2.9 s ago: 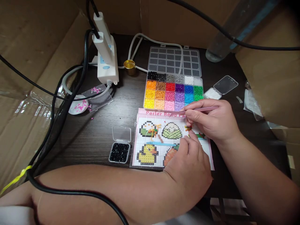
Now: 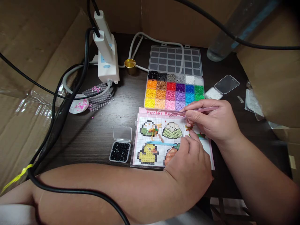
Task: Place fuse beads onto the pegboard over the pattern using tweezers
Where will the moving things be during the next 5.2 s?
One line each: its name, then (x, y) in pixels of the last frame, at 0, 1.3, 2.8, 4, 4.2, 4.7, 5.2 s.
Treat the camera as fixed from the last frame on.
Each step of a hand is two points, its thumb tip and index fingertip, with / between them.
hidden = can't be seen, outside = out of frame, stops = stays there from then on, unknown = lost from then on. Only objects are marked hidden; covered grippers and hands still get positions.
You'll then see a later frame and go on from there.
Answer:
pink tweezers: (195, 111) (210, 106) (223, 98) (223, 109) (222, 109) (220, 109) (220, 108)
right hand: (183, 113)/(184, 111) (194, 104)/(192, 105) (233, 92)/(235, 92) (223, 101)/(227, 96) (222, 101)/(227, 99) (221, 103)/(224, 97) (221, 102)/(225, 97)

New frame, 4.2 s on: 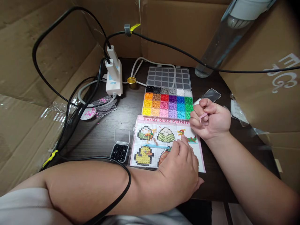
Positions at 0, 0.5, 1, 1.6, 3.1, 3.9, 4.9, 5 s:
right hand: (202, 109)/(206, 107) (202, 111)/(203, 106) (202, 110)/(203, 106) (202, 111)/(203, 106) (201, 111)/(202, 106) (200, 110)/(201, 106) stops

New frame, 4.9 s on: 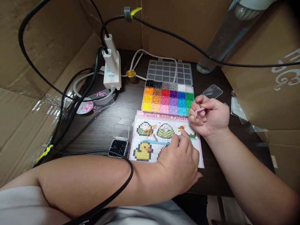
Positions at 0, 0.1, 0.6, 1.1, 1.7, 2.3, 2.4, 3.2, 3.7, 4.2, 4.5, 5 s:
pink tweezers: (200, 110) (200, 110) (200, 110) (199, 110) (200, 110) (196, 108) (197, 108) (167, 122) (198, 100) (202, 98) (182, 108) (165, 120)
left hand: (203, 172)/(190, 146) (203, 172)/(190, 146) (203, 171)/(190, 146) (201, 171)/(190, 144) (202, 171)/(190, 145) (202, 172)/(191, 145) (202, 171)/(191, 145) (200, 172)/(196, 149) (200, 170)/(191, 143) (200, 170)/(191, 141) (201, 170)/(191, 144) (201, 172)/(194, 147)
right hand: (202, 106)/(201, 101) (202, 107)/(201, 101) (202, 107)/(201, 102) (201, 107)/(201, 101) (201, 107)/(201, 102) (194, 106)/(195, 102) (194, 105)/(195, 102) (155, 123)/(151, 122) (188, 97)/(188, 97) (195, 95)/(194, 96) (173, 107)/(174, 106) (155, 123)/(155, 123)

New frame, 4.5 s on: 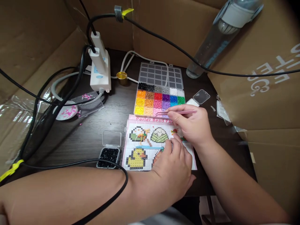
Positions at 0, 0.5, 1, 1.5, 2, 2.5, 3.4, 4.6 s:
pink tweezers: (176, 112) (159, 126) (159, 127) (158, 127) (167, 118) (169, 119) (170, 120) (178, 112)
right hand: (167, 112)/(168, 110) (150, 129)/(149, 128) (148, 132)/(149, 131) (149, 131)/(150, 130) (157, 119)/(159, 119) (161, 119)/(161, 119) (161, 122)/(162, 122) (170, 112)/(170, 113)

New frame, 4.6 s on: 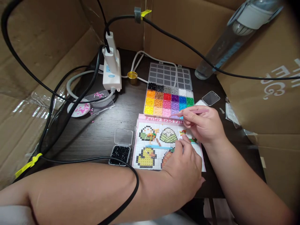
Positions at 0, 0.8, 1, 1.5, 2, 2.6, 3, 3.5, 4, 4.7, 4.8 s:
pink tweezers: (190, 112) (173, 123) (171, 125) (169, 125) (170, 125) (191, 109) (199, 104) (205, 98) (197, 101) (211, 96) (209, 96)
right hand: (182, 112)/(181, 113) (164, 125)/(165, 125) (162, 128)/(163, 127) (161, 129)/(161, 128) (160, 129)/(161, 128) (186, 107)/(184, 109) (194, 101)/(193, 104) (210, 92)/(210, 99) (198, 98)/(196, 98) (203, 94)/(202, 92) (200, 94)/(199, 92)

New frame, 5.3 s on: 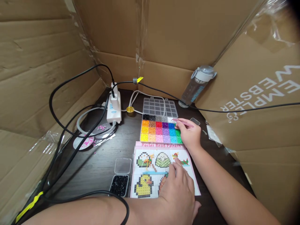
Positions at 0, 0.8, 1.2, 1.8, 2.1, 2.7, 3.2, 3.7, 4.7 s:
pink tweezers: (182, 122) (181, 124) (181, 124) (182, 124) (187, 123) (180, 132) (171, 139) (167, 147) (168, 163)
left hand: (199, 200)/(186, 170) (200, 201)/(187, 171) (200, 201)/(187, 171) (200, 201)/(187, 171) (200, 202)/(187, 172) (202, 201)/(188, 173) (202, 201)/(188, 173) (202, 201)/(188, 176) (202, 202)/(189, 177)
right hand: (177, 119)/(177, 119) (176, 121)/(175, 120) (176, 122)/(175, 121) (177, 121)/(177, 120) (181, 119)/(180, 119) (175, 133)/(174, 132) (167, 140)/(167, 139) (159, 151)/(158, 150) (161, 174)/(157, 175)

